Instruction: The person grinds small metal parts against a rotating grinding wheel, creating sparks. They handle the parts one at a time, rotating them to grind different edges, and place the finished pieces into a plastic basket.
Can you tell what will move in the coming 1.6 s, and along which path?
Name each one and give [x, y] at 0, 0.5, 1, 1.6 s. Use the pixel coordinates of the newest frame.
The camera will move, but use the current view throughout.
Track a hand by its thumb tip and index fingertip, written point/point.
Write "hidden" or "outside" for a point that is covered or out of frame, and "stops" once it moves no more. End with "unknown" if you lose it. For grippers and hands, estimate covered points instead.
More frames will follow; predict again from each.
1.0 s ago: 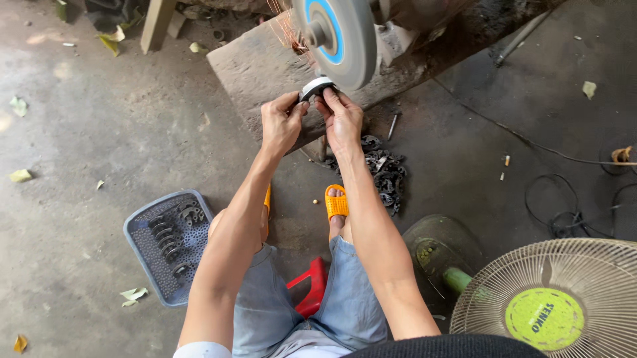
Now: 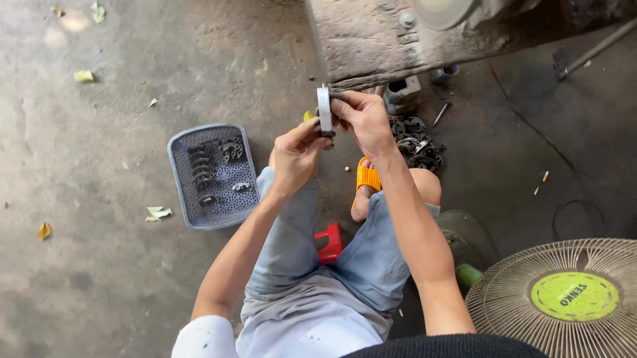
curved metal brake shoe: [324, 109] [231, 135] [208, 182] [191, 178]
small dark flat metal piece: [338, 97] [296, 116] [327, 121] [328, 118]
left hand: [328, 138]/[324, 120] [237, 160]/[228, 153] [214, 181]/[210, 183] [233, 153]/[227, 162]
right hand: [330, 101]/[329, 105] [295, 119]/[291, 116] [325, 123]/[324, 119] [326, 124]/[326, 119]

